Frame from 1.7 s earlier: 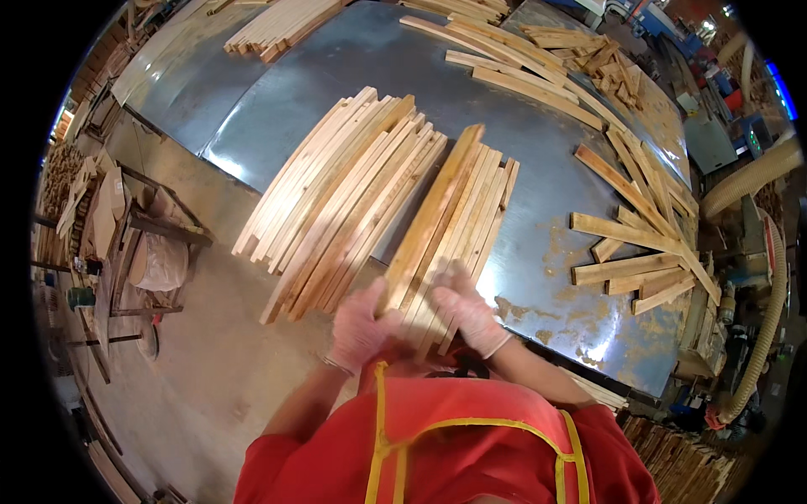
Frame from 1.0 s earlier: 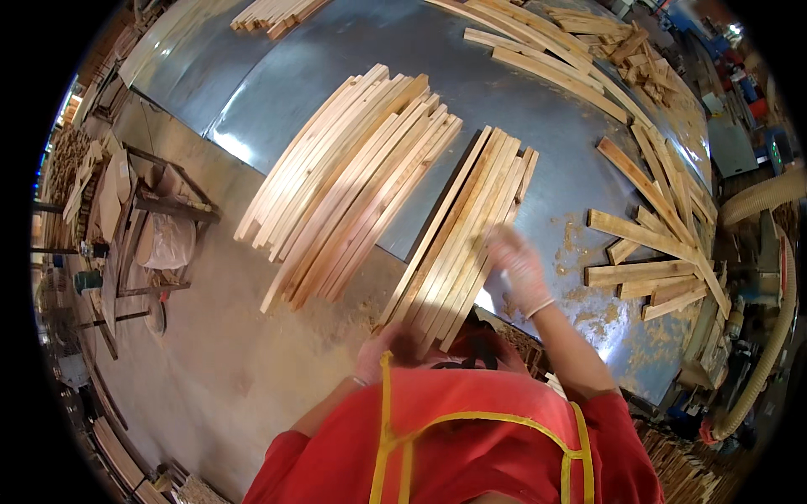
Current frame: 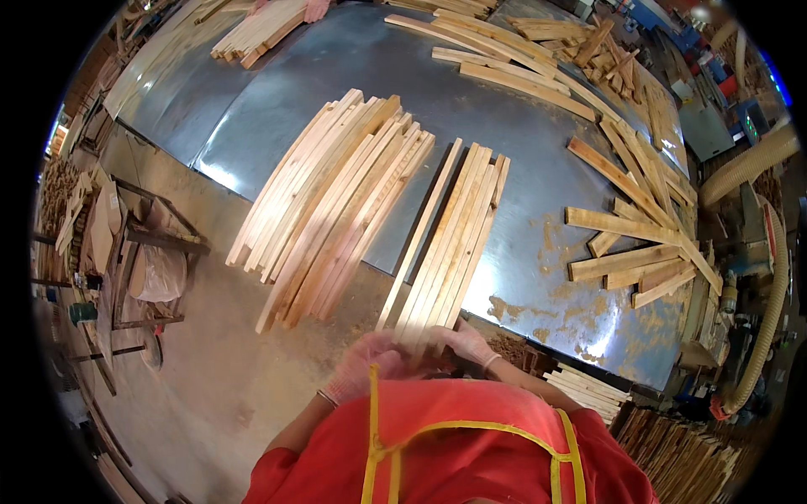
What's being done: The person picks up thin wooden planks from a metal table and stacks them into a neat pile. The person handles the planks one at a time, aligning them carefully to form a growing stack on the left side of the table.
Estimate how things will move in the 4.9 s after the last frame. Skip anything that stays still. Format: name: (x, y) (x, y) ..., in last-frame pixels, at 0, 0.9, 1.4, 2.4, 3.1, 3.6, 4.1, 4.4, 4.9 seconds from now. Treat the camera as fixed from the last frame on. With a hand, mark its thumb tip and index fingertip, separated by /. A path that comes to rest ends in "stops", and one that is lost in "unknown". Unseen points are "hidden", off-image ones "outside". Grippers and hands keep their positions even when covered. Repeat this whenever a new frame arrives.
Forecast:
bundle of thin wooden planks: (451, 239) (441, 236) (385, 216) (283, 158) (276, 151) stops
tan wooden plank: (623, 224) (623, 224) (623, 224) (623, 224) (476, 150) (415, 128) (307, 146) (296, 167) hidden
pale wooden plank: hidden hidden hidden (612, 128) (557, 131) (517, 140) (394, 166) (379, 147) (295, 159)
brown wooden plank: hidden hidden hidden hidden hidden (611, 301) (611, 301) (611, 301) (537, 301)
left hand: (399, 357)/(406, 341) (352, 254)/(340, 226) (349, 260)/(324, 217) (229, 200)/(219, 166) (403, 196)/(406, 159) (373, 198)/(377, 192) (280, 222)/(277, 194) (348, 206)/(347, 188) (324, 205)/(323, 168)
right hand: (437, 327)/(439, 319) (490, 272)/(512, 247) (401, 268)/(414, 261) (352, 139)/(365, 137) (537, 164)/(554, 142) (498, 177)/(495, 177) (391, 194)/(388, 197) (373, 187)/(378, 182) (557, 237)/(587, 234)

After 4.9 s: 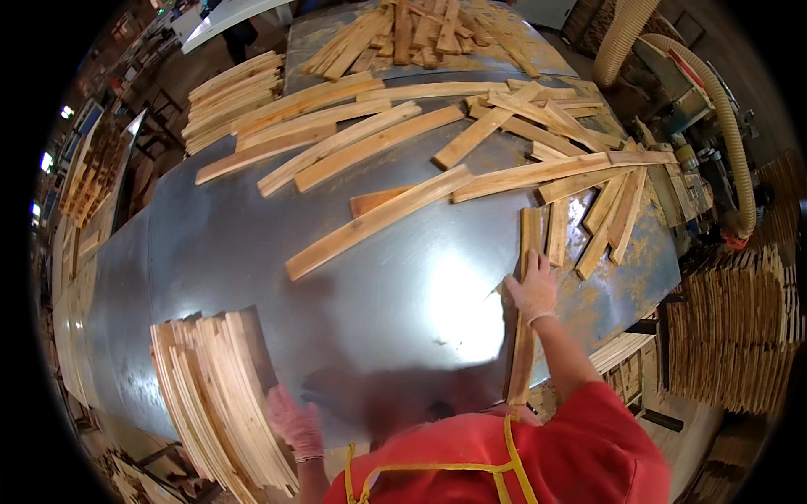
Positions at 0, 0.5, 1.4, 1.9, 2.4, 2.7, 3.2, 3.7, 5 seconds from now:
brown wooden plank: (526, 302) (371, 276) (264, 412) (264, 412) (264, 412) (264, 412) hidden hidden hidden
orange-brown wooden plank: (391, 199) (406, 205) (338, 331) (278, 407) (278, 407) (278, 407) hidden hidden hidden
knotty brown wooden plank: (530, 175) (483, 183) (426, 308) (402, 314) (332, 351) (293, 376) (283, 416) (269, 425) hidden
light wooden plank: (378, 220) (378, 220) (378, 220) (378, 220) (266, 268) (293, 310) (262, 445) (257, 440) hidden
left hand: (310, 406)/(281, 385) (408, 315)/(398, 302) (354, 406)/(344, 389) (335, 423)/(299, 407) (355, 406)/(335, 395) (337, 420)/(316, 409) (330, 485)/(339, 486) (293, 490)/(291, 470) (504, 233)/(501, 192)
right hand: (511, 275)/(535, 247) (440, 219)/(434, 184) (350, 351)/(343, 342) (416, 327)/(419, 295) (344, 228)/(331, 205) (357, 312)/(352, 289) (309, 420)/(313, 392) (304, 418)/(307, 400) (618, 210)/(637, 221)

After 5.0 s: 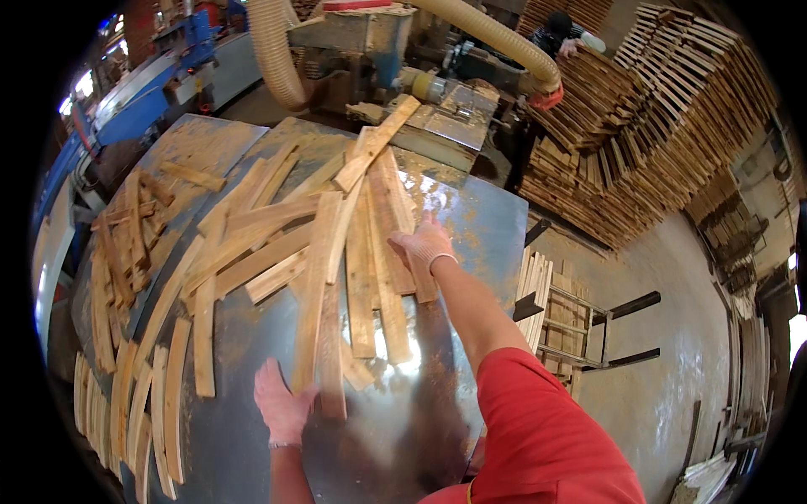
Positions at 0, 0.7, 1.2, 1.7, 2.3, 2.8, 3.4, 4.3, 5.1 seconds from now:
pale wooden plank: (313, 290) (300, 413) outside outside outside hidden hidden hidden hidden
small bunch of wooden planks: (385, 258) (346, 337) outside outside outside outside outside outside hidden
yellowish wooden plank: hidden hidden hidden hidden hidden outside (290, 462) (275, 447) outside
light wooden plank: hidden hidden outside outside outside outside outside (278, 498) (206, 469)
left hand: (309, 390)/(271, 361) (337, 461)/(320, 431) outside outside outside outside outside outside outside
right hand: (393, 236)/(429, 214) (354, 382)/(368, 338) outside/(326, 483) (336, 502)/(323, 460) outside outside (279, 453)/(270, 429) (253, 437)/(250, 418) outside

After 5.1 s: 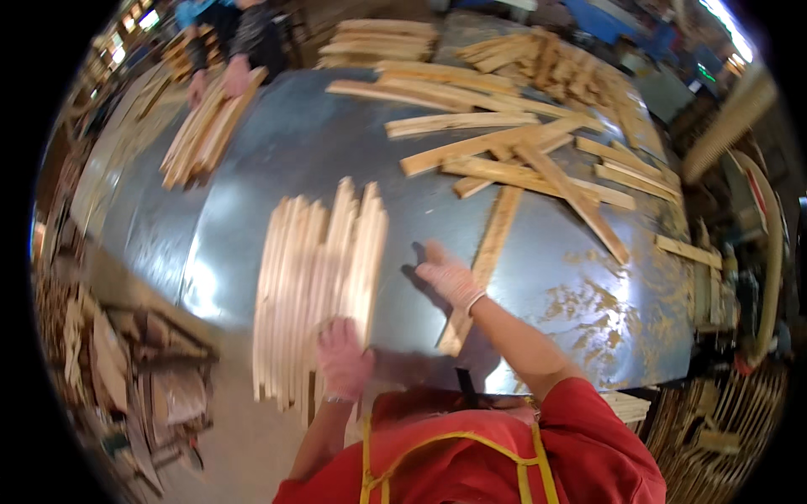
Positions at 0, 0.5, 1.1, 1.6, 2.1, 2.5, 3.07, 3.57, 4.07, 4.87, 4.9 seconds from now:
tan wooden plank: (359, 277) (348, 297) hidden hidden hidden hidden hidden hidden hidden hidden hidden
yellowish wooden plank: (373, 277) (365, 301) hidden hidden hidden hidden hidden hidden hidden hidden hidden
speckled wooden plank: (485, 265) (491, 245) (422, 318) (373, 297) hidden hidden hidden hidden hidden hidden hidden
brown wooden plank: (574, 199) (531, 159) (511, 237) (390, 295) hidden hidden hidden hidden hidden hidden hidden
pale wooden plank: (593, 192) (593, 192) (593, 192) (593, 192) (554, 233) (599, 252) (543, 277) (403, 295) hidden hidden hidden
tan wooden plank: (511, 161) (511, 161) (511, 161) (511, 161) (511, 161) (516, 172) (539, 267) (389, 291) hidden hidden hidden
light wooden plank: hidden hidden hidden (541, 139) (541, 139) (541, 139) (541, 139) (541, 139) (541, 139) (603, 155) (602, 160)
wooden plank with dark knot: hidden hidden hidden hidden (692, 255) (692, 255) (692, 255) (692, 255) (692, 255) (669, 241) (670, 244)
left hand: (372, 350)/(346, 318) (472, 336)/(461, 306) (419, 391)/(405, 368) (392, 383)/(375, 353) (424, 288)/(422, 248) (482, 212)/(475, 186) (476, 360)/(468, 336) (389, 365)/(375, 328) (483, 215)/(480, 182) (585, 155)/(595, 137) (582, 164)/(592, 145)
right hand: (424, 264)/(427, 247) (554, 205)/(560, 175) (507, 246)/(508, 226) (430, 288)/(432, 273) (542, 238)/(539, 227) (611, 231)/(600, 238) (526, 275)/(529, 271) (398, 314)/(406, 303) (640, 248)/(643, 252) (653, 254)/(648, 249) (654, 259)/(650, 253)

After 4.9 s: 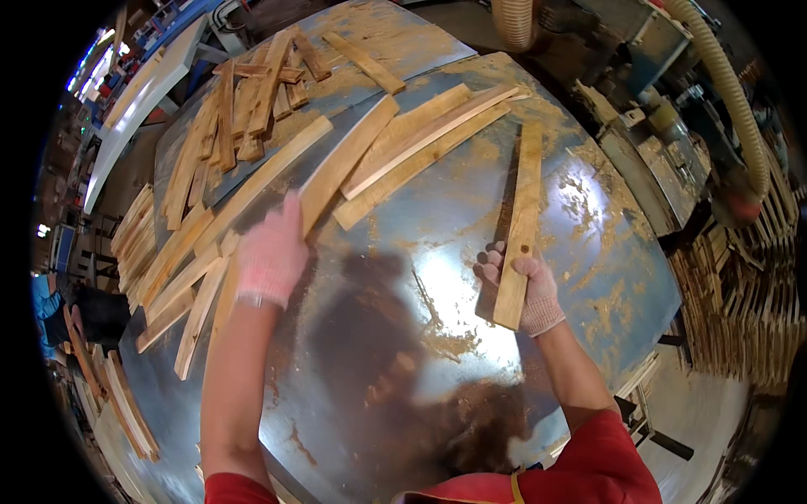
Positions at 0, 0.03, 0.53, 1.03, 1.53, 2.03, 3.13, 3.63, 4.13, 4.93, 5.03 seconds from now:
light wooden plank: (338, 170) (338, 182) (364, 429) (308, 492) outside hidden hidden hidden hidden hidden hidden
wooden plank with dark knot: (522, 224) (528, 231) (469, 367) (386, 408) (221, 98) hidden hidden hidden hidden hidden hidden
small bunch of wooden planks: (422, 145) (422, 145) (422, 145) (422, 145) (511, 233) (375, 364) (311, 484) hidden hidden hidden hidden
yellowish wooden plank: hidden hidden (443, 226) (443, 226) (443, 226) (451, 229) (314, 485) hidden hidden hidden hidden
tan wooden plank: hidden hidden hidden (530, 293) (530, 293) (521, 249) (313, 499) hidden hidden hidden hidden
bundle of pale wooden planks: hidden hidden hidden hidden hidden hidden (305, 502) (321, 498) (323, 480) outside outside
left hand: (291, 235)/(285, 190) (293, 258)/(286, 211) outside/(374, 477) outside (382, 503)/(357, 488) (402, 432)/(399, 409) outside outside (318, 485)/(303, 485) outside outside
right hand: (511, 255)/(502, 241) (517, 263)/(509, 247) (459, 395)/(472, 354) (395, 454)/(401, 428) (518, 327)/(537, 282) (511, 322)/(522, 281) outside/(352, 497) (325, 498)/(323, 465) (315, 471)/(310, 439) (324, 499)/(294, 486) (353, 493)/(329, 472)

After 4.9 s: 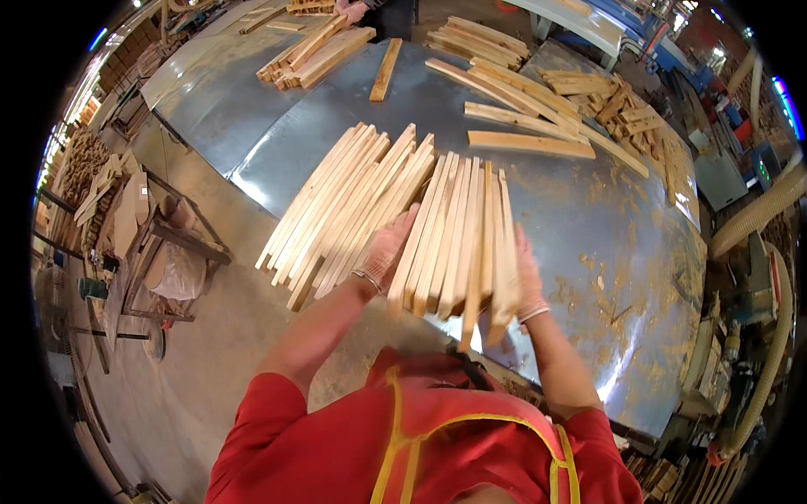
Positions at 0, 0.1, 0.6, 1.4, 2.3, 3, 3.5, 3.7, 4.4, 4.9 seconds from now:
bundle of pale wooden planks: (460, 239) (444, 254) (436, 254) (421, 245) (414, 240) (391, 241) (317, 192) (301, 191) stops
orange-tan wooden plank: (531, 144) (531, 144) (531, 144) (531, 144) (531, 144) (531, 144) (531, 144) (531, 144) (538, 82) (551, 139)
loose bunch of wooden planks: (523, 96) (523, 96) (523, 96) (523, 96) (523, 96) (523, 96) (523, 96) (523, 96) (523, 96) (500, 161)
left hand: (421, 241)/(419, 208) (399, 254)/(406, 226) (374, 301)/(378, 271) (438, 264)/(428, 245) (404, 197)/(393, 193) (287, 192)/(280, 201) (295, 154)/(289, 135) (373, 203)/(379, 176) (369, 209)/(373, 185) (374, 209)/(377, 184)
right hand: (493, 256)/(504, 224) (477, 286)/(490, 257) (456, 292)/(464, 279) (507, 159)/(496, 162) (483, 231)/(488, 221) (399, 255)/(419, 250) (335, 186)/(341, 191) (453, 148)/(456, 141) (536, 92)/(547, 88) (570, 157)/(571, 146)

